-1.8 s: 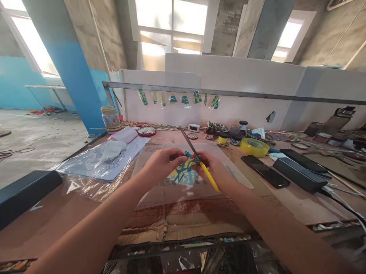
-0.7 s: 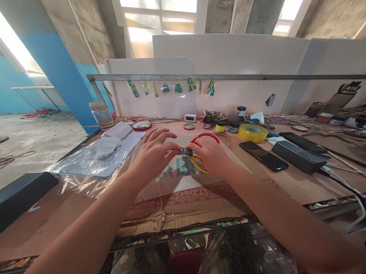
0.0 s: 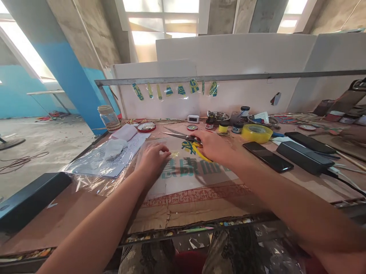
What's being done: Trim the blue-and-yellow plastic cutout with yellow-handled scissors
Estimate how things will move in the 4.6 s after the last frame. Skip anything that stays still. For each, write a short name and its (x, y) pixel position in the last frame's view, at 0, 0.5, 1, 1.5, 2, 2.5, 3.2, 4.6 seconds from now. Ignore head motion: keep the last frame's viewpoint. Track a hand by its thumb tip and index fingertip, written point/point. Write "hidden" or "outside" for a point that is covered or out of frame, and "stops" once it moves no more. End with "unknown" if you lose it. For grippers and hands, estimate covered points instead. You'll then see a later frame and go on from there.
yellow-handled scissors: (193, 142) (206, 132) (210, 128) (207, 134) (213, 131) (213, 131) (207, 140) (192, 156)
blue-and-yellow plastic cutout: (189, 145) (197, 135) (192, 135) (182, 140) (187, 147) (182, 142) (182, 154) (150, 127)
left hand: (169, 151)/(168, 153) (174, 154)/(174, 159) (170, 143)/(167, 147) (182, 140)/(175, 148) (188, 147)/(183, 148) (183, 140)/(178, 143) (183, 142)/(180, 140) (162, 127)/(166, 135)
right hand: (200, 145)/(190, 138) (205, 139)/(201, 128) (200, 139)/(200, 129) (196, 136)/(197, 136) (197, 139)/(200, 131) (197, 137)/(201, 130) (191, 148)/(196, 140) (186, 164)/(184, 161)

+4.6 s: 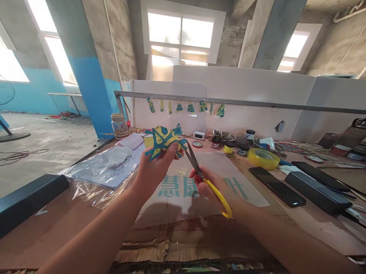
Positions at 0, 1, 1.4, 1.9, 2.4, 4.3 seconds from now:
blue-and-yellow plastic cutout: (164, 142) (167, 145) (167, 146) (167, 145) (173, 141) (187, 178)
left hand: (176, 143)/(178, 151) (181, 147)/(182, 154) (180, 148)/(183, 155) (180, 146)/(182, 153) (177, 139)/(178, 147) (194, 156)/(185, 164)
right hand: (196, 185)/(191, 179) (196, 184)/(193, 180) (196, 183)/(192, 179) (196, 183)/(193, 180) (196, 177)/(195, 177) (201, 177)/(193, 179)

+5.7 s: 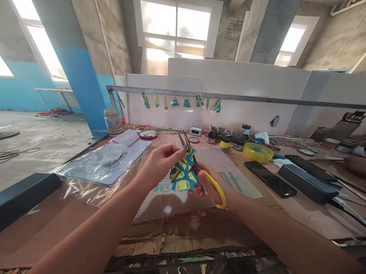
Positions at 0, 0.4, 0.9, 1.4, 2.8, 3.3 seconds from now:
yellow-handled scissors: (198, 169) (198, 168) (198, 168) (206, 158) (217, 154) (201, 167)
blue-and-yellow plastic cutout: (184, 171) (185, 172) (184, 171) (180, 178) (185, 153) (157, 134)
left hand: (189, 150)/(180, 158) (191, 149)/(181, 159) (189, 150)/(181, 159) (194, 168)/(189, 163) (193, 163)/(190, 167) (168, 135)/(172, 152)
right hand: (199, 172)/(189, 173) (202, 173)/(190, 174) (197, 172)/(188, 173) (191, 168)/(195, 159) (199, 158)/(204, 153) (197, 172)/(190, 170)

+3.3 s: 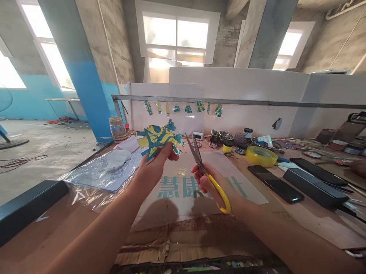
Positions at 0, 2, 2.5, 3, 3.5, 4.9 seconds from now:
yellow-handled scissors: (204, 172) hidden hidden (219, 156) (224, 149) hidden
blue-and-yellow plastic cutout: (160, 141) hidden (208, 191) (208, 191) (200, 193) hidden

